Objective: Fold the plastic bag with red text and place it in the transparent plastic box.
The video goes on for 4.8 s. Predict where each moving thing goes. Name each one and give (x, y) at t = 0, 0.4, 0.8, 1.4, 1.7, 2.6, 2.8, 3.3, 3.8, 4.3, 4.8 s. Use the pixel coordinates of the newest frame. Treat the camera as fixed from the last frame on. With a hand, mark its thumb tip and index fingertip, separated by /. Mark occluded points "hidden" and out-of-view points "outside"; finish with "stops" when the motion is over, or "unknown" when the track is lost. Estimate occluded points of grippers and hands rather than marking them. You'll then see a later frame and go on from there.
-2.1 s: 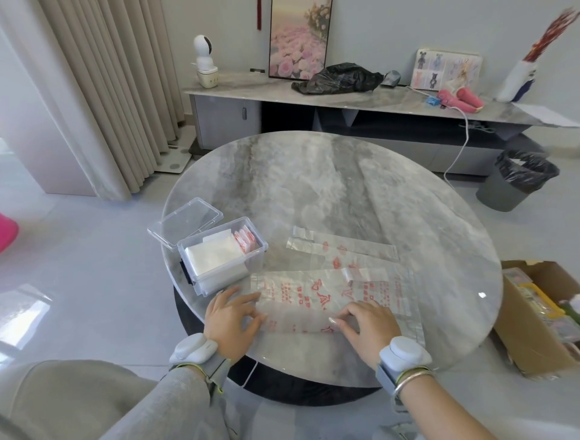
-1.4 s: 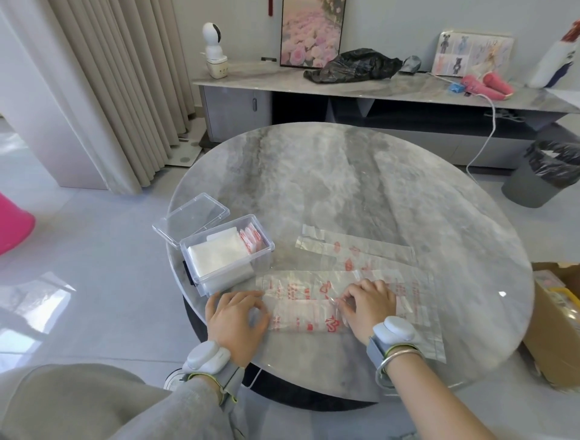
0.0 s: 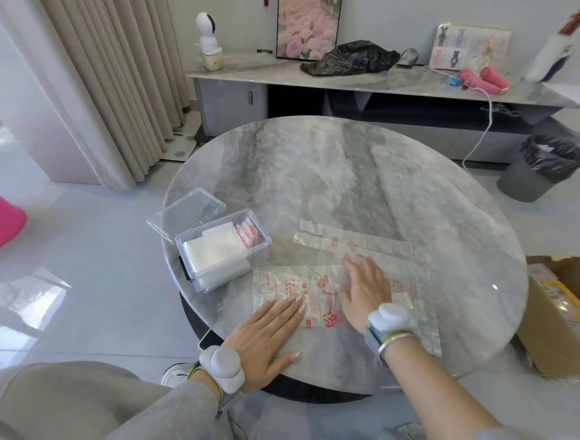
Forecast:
clear plastic bag with red text: (322, 296) (320, 298) (323, 303) (328, 322) (323, 323) (317, 339) (315, 333) (321, 334) (320, 333) (317, 331) (322, 333)
left hand: (298, 349)/(302, 304) (298, 351)/(304, 307) (298, 353)/(304, 310) (275, 309)/(296, 259) (261, 306)/(275, 293) (289, 345)/(298, 309) (286, 354)/(293, 316) (291, 357)/(297, 316) (293, 357)/(299, 314) stops
right hand: (338, 279)/(344, 255) (310, 285)/(313, 256) (311, 290)/(325, 273) (335, 323)/(343, 305) (359, 341)/(348, 321) (331, 364)/(329, 330) (313, 380)/(330, 374) (355, 326)/(353, 309) (339, 321)/(355, 329) (336, 341)/(333, 326) (341, 323)/(354, 308)

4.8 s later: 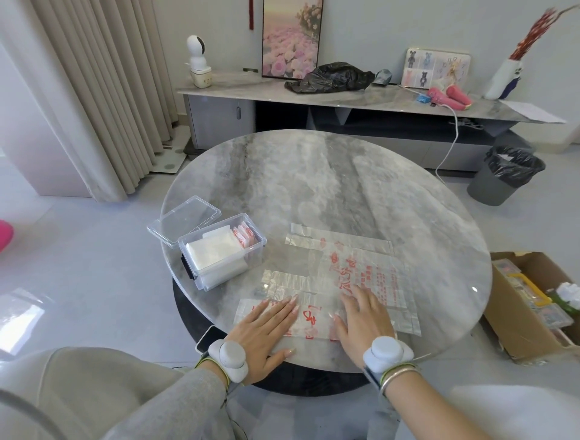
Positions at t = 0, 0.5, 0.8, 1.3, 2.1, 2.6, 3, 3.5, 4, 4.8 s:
clear plastic bag with red text: (315, 322) (322, 319) (340, 307) (320, 309) (320, 310) (319, 309) (319, 303) stops
left hand: (292, 345)/(296, 306) (292, 333)/(295, 295) (295, 331)/(298, 295) (299, 351)/(303, 309) (316, 371)/(318, 340) (319, 356)/(321, 343) (322, 341)/(321, 339) (320, 319)/(313, 300) (304, 318)/(302, 282) (299, 318)/(303, 295)
right hand: (332, 312)/(343, 300) (329, 314)/(337, 314) (342, 298)/(346, 306) (331, 303)/(333, 298) (340, 334)/(319, 327) (345, 329)/(325, 329) (347, 333)/(324, 324) (325, 333)/(328, 313) (321, 322)/(329, 311) (327, 319)/(332, 309)

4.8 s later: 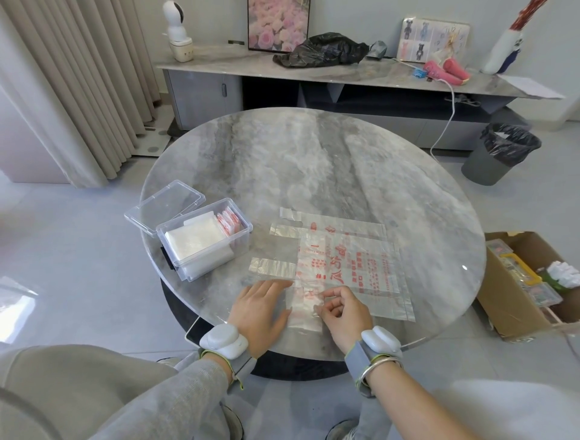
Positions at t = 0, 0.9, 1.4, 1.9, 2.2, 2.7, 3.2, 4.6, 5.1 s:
clear plastic bag with red text: (309, 289) (311, 290) (312, 287) (317, 285) (316, 286) (316, 307) (312, 308) (320, 302) (303, 308)
left hand: (288, 307)/(292, 282) (297, 315)/(301, 275) (293, 325)/(304, 310) (303, 318)/(307, 312) (311, 319)/(309, 307) (311, 320)/(302, 297) (299, 303)/(291, 294) (308, 358)/(323, 320) (293, 295)/(278, 259)
right hand: (317, 306)/(322, 296) (317, 309)/(320, 302) (321, 308)/(322, 299) (318, 343)/(320, 319) (323, 323)/(321, 319) (325, 301)/(328, 306) (329, 292)/(329, 304) (317, 293)/(337, 290) (305, 293)/(317, 288)

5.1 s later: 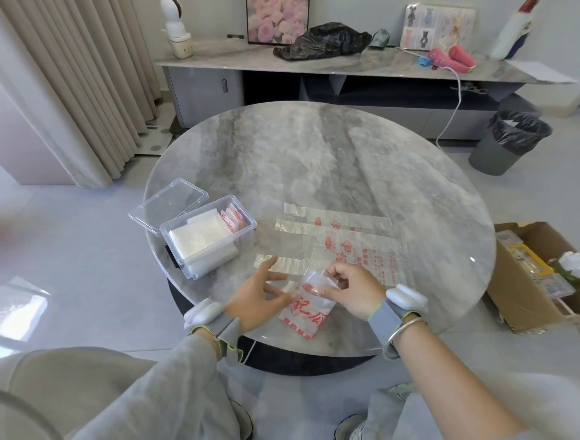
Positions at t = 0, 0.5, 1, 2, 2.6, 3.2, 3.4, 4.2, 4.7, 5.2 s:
clear plastic bag with red text: (309, 305) (305, 294) (297, 289) (307, 286) (296, 286) (281, 257) (276, 233) (223, 209) (213, 214) (219, 213)
left hand: (298, 292)/(283, 256) (305, 292)/(309, 294) (295, 283)/(296, 280) (283, 283)/(295, 277) (283, 284)/(287, 278) (270, 251)/(269, 246) (223, 212)/(226, 214) (207, 229)/(229, 213) (205, 227)/(225, 218) (188, 233)/(196, 225)
right hand: (311, 289)/(323, 283) (317, 261)/(327, 257) (309, 283)/(309, 284) (320, 280)/(315, 276) (319, 277)/(310, 279) (292, 261)/(290, 260) (287, 238)/(285, 234) (229, 210)/(232, 213) (223, 207)/(228, 207) (220, 205)/(230, 204)

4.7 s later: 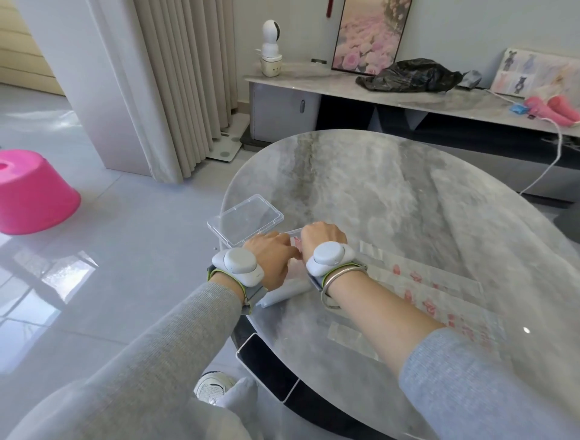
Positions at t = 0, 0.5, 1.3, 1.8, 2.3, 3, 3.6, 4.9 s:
clear plastic bag with red text: (297, 243) (303, 244) hidden hidden hidden (328, 253) stops
clear plastic bag with red text: (426, 313) (426, 313) (426, 313) (426, 313) (426, 313) (423, 324) (403, 332) (397, 346)
left hand: (285, 256)/(304, 248) (271, 259)/(279, 252) (270, 268)/(278, 257) (271, 269)/(278, 257) (274, 263)/(279, 251) (344, 306)/(361, 300) (353, 363)/(355, 329) (356, 369)/(366, 367)

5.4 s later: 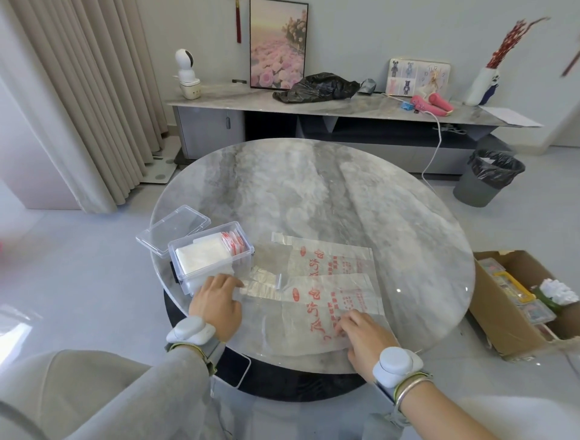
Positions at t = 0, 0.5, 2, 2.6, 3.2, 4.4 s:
left hand: (229, 299)/(242, 282) (301, 340)/(297, 315) (296, 350)/(309, 320) (295, 361)/(303, 320) stops
right hand: (353, 340)/(335, 326) (326, 330)/(324, 325) (368, 313)/(372, 320) (364, 309)/(369, 317) (365, 313)/(373, 318) (353, 317)/(359, 335)

